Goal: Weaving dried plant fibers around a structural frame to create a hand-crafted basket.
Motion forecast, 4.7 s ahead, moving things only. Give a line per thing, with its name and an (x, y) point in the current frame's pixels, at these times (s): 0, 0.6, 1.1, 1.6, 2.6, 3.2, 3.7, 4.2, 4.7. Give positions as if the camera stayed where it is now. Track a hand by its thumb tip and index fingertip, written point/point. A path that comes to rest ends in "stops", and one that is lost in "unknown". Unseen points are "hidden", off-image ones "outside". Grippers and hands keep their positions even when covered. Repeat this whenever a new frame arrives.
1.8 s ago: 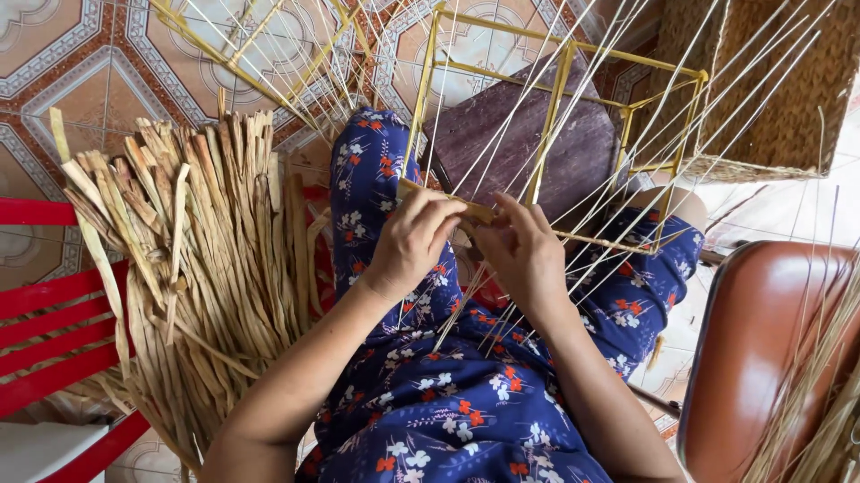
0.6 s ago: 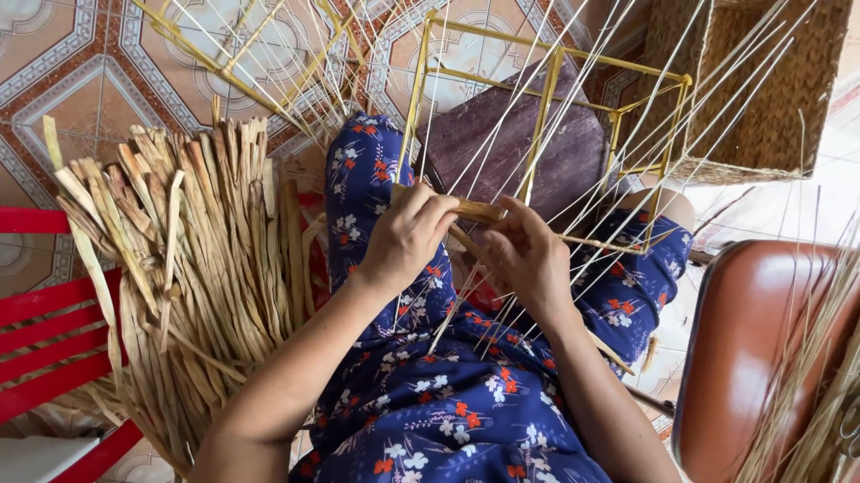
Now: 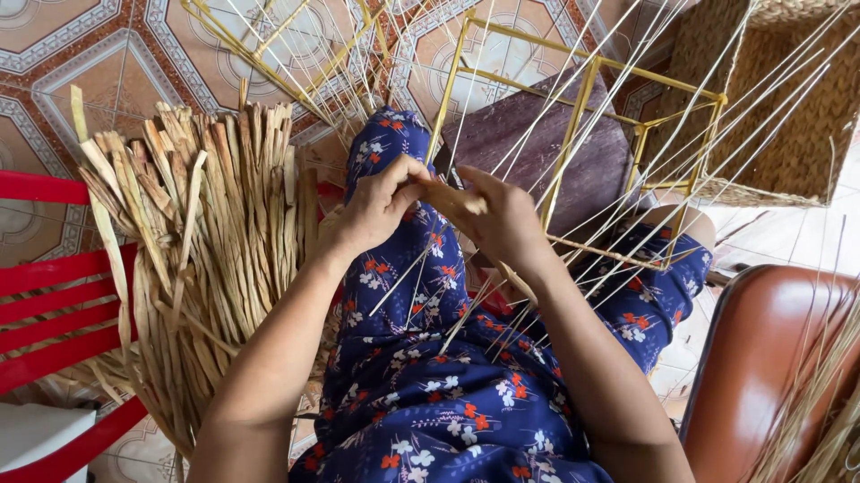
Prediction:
dried fiber strand: (508, 272) (506, 271) (473, 206) (583, 129) (510, 223) (594, 255) (483, 163) (487, 190) (491, 217)
left hand: (425, 185)/(426, 177) (445, 177)/(457, 169) (447, 177)/(448, 176) (459, 188)/(450, 190) (467, 178)/(470, 190) (470, 168)/(465, 155) (470, 181)/(471, 181) (482, 190)/(497, 189) (369, 150)/(366, 134)
right hand: (464, 202)/(461, 167) (466, 184)/(482, 165) (469, 241)/(490, 234) (491, 202)/(493, 196) (496, 216)/(503, 195) (493, 233)/(502, 218) (498, 185)/(499, 176) (499, 209)/(508, 187) (520, 226)/(514, 210)

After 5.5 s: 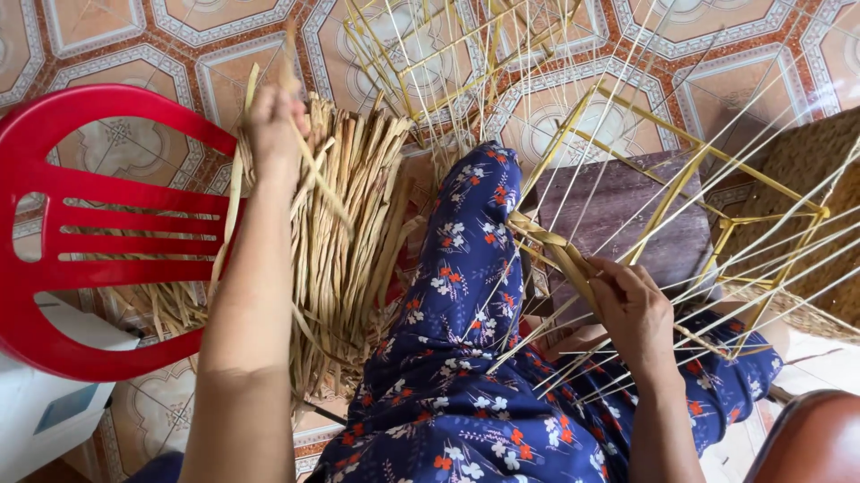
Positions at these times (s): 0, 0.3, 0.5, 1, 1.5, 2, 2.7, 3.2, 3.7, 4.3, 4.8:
yellow wire basket frame with white spokes: (656, 221) (683, 208) (683, 208) (652, 194) (665, 194) (662, 198) (654, 200) (664, 200) (655, 200) (660, 205) (658, 195)
dried fiber strand: (575, 266) (605, 295) (605, 295) (606, 325) (679, 324) (667, 307) (718, 341) (710, 318) (634, 248) hidden hidden
dried fiber strand: (309, 161) (320, 179) (672, 255) outside (755, 366) (741, 351) (767, 365) (681, 355) (608, 348) (609, 347) (608, 340)
left hand: (282, 90)/(295, 94) outside/(338, 3) (626, 238)/(624, 232) (553, 226)/(551, 214) (551, 235)/(548, 226) (545, 248)/(554, 235) (569, 245)/(562, 239) (568, 240)/(564, 237) (565, 237)/(564, 231) (570, 244)/(577, 249) (565, 212)/(564, 208)
right hand: (595, 283)/(594, 257) (651, 260)/(660, 229) (707, 291)/(704, 247) (799, 336)/(791, 314) (581, 250)/(587, 238) (558, 241)/(568, 236) (608, 251)/(616, 249) (622, 212)/(630, 219) (599, 239)/(592, 236) (618, 247)/(626, 237) (592, 277)/(615, 275)

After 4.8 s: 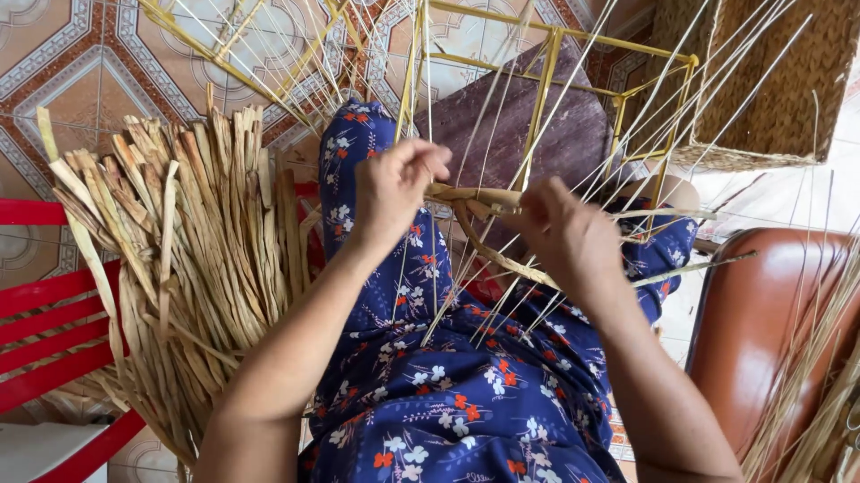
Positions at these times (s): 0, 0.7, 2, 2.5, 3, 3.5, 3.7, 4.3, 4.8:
yellow wire basket frame with white spokes: (537, 115) (535, 124) stops
dried fiber strand: (537, 276) (642, 230) (557, 289) (537, 323) (533, 319) (529, 327) (604, 236) (577, 178) hidden
left hand: (453, 164)/(454, 160) (493, 200)/(487, 200) (492, 189)/(489, 193) (507, 187)/(507, 198) (502, 185)/(503, 200) (510, 194)/(502, 174) (506, 206)/(508, 194) (512, 202)/(507, 201) (506, 186)/(497, 194)
right hand: (503, 220)/(526, 209) (514, 200)/(525, 187) (571, 195)/(554, 191) (538, 213)/(551, 193) (581, 249)/(561, 229) (518, 289)/(521, 271) (565, 229)/(568, 219) (540, 180)/(548, 180) (558, 160)/(543, 152)

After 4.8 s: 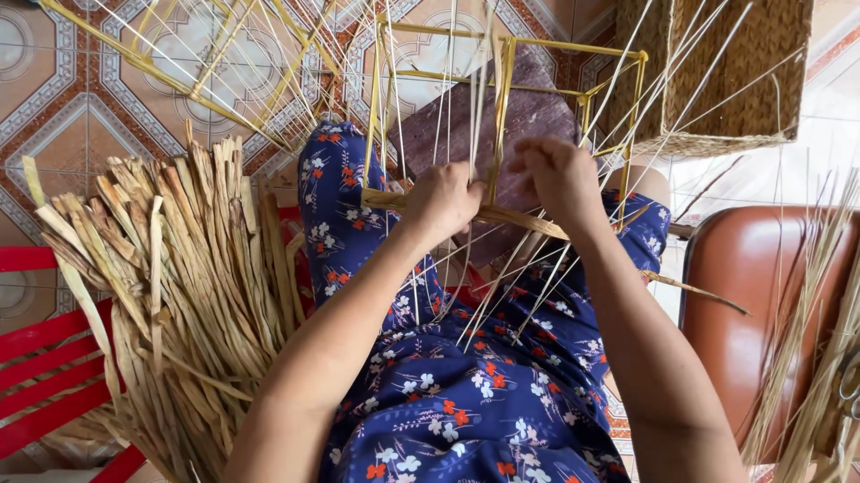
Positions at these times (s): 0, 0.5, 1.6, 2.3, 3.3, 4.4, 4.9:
dried fiber strand: hidden hidden (569, 187) (636, 139) (592, 221) (574, 124) (575, 220)
left hand: (479, 182)/(473, 191) (475, 185)/(481, 188) (501, 203)/(502, 192) (506, 194)/(507, 194) (507, 185)/(504, 180) (511, 194)/(514, 194) (531, 191)/(533, 199)
right hand: (525, 151)/(511, 145) (551, 191)/(539, 198) (533, 217)/(531, 211) (600, 187)/(585, 188) (577, 236)/(588, 222) (547, 183)/(543, 183) (571, 213)/(591, 210)

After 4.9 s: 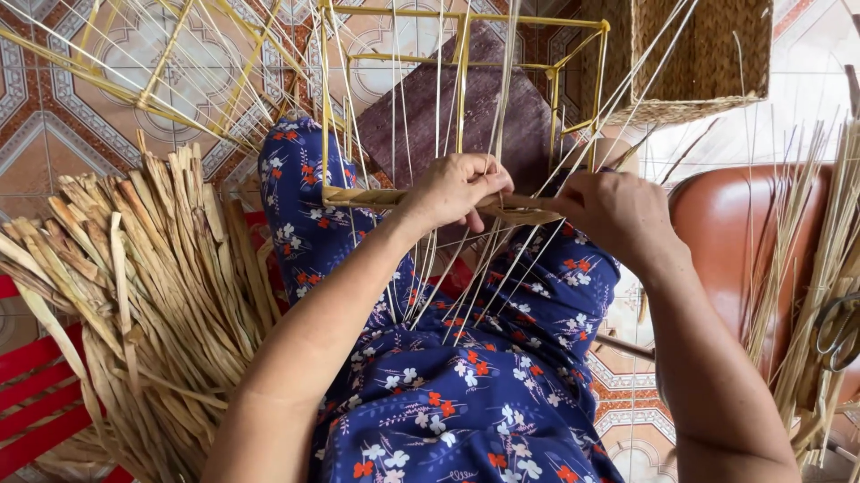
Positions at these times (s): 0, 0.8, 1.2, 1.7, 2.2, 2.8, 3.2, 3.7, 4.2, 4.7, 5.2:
dried fiber strand: (551, 205) (581, 220) (591, 185) (635, 136) (609, 112) (562, 212) (594, 251) (583, 247) (573, 244) (575, 246) (576, 255)
left hand: (504, 179)/(507, 188) (503, 178)/(501, 172) (520, 191)/(512, 204) (515, 194)/(514, 189) (530, 197)/(534, 196) (499, 157)/(498, 156) (540, 206)/(538, 193) (526, 185)/(525, 187) (553, 184)/(554, 187) (545, 167)/(542, 181) (236, 202)/(235, 190)
right hand: (547, 199)/(567, 193) (568, 264)/(569, 250) (604, 210)/(600, 193) (574, 146)/(566, 155) (573, 151)/(567, 149) (584, 223)/(584, 212) (580, 234)/(576, 220) (555, 183)/(557, 182) (581, 202)/(598, 191) (583, 216)/(607, 221) (684, 236)/(687, 229)

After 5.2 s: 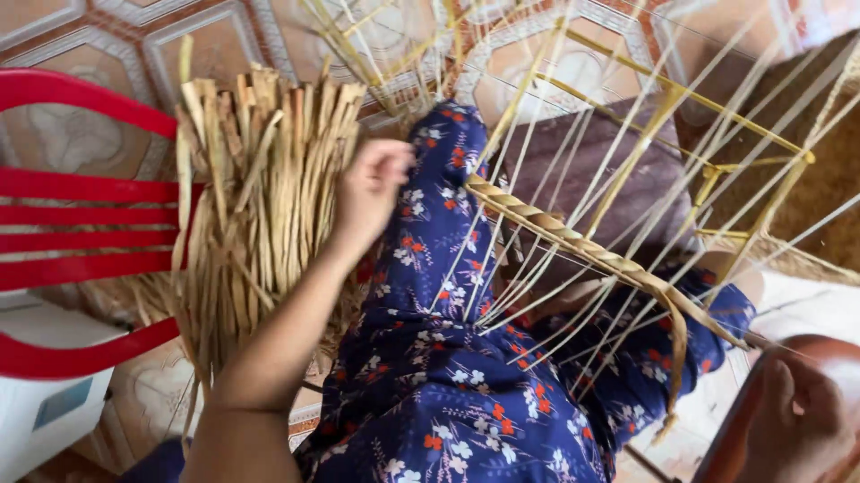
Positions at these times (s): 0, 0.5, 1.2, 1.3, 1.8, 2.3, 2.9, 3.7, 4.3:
yellow wire basket frame with white spokes: (629, 168) (629, 168) (629, 168) (629, 168) (610, 163) (627, 162) (616, 158) (622, 167) (622, 168)
dried fiber strand: (679, 349) (679, 349) (679, 349) (679, 349) (665, 356) (679, 359) (655, 326) (746, 330) (791, 315)
long dried fiber strand: hidden (259, 183) (739, 369) outside outside (842, 445) (824, 437) (852, 469) (848, 474)
left hand: (401, 159)/(405, 149) (298, 178)/(295, 179) (636, 319)/(648, 301) (646, 306)/(657, 285) (657, 280)/(654, 269) (648, 289)/(650, 281) (669, 270)/(664, 261) (675, 295)/(671, 288) (674, 295)/(676, 285)
right hand: (776, 382)/(781, 378) (741, 348)/(743, 342) (798, 393)/(809, 356) (845, 455)/outside (759, 384)/(787, 375) (675, 291)/(678, 280) (672, 344)/(681, 341) (738, 322)/(732, 320) (706, 268)/(725, 266)

